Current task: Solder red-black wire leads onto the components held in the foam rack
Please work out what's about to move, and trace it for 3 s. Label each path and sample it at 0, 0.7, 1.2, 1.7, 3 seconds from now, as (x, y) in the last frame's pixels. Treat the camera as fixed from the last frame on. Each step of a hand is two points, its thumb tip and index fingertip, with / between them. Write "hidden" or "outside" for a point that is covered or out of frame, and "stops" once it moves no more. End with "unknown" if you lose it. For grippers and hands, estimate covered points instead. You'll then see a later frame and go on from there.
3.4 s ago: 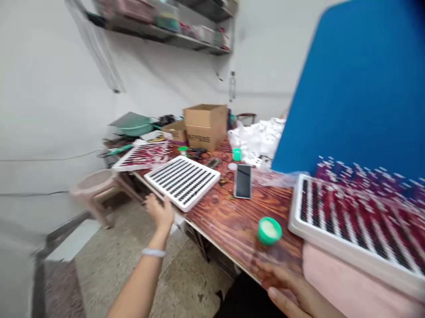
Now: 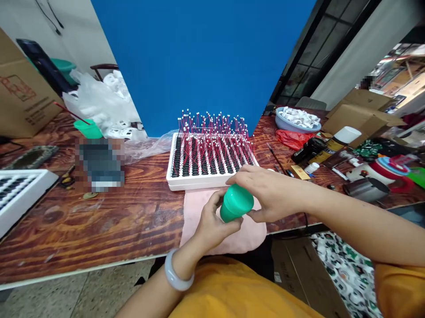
small green jar: (230, 210) (228, 204) (223, 216) (221, 205) (219, 226)
round green lid: (239, 198) (252, 209) (239, 238) (249, 213) (234, 221)
left hand: (239, 218)/(232, 193) (230, 218)/(223, 193) (236, 226)/(219, 204) (227, 221)/(212, 195) (232, 256)/(228, 220)
right hand: (251, 211)/(231, 189) (253, 235)/(238, 187) (243, 275)/(224, 214) (267, 231)/(240, 183) (241, 238)/(224, 204)

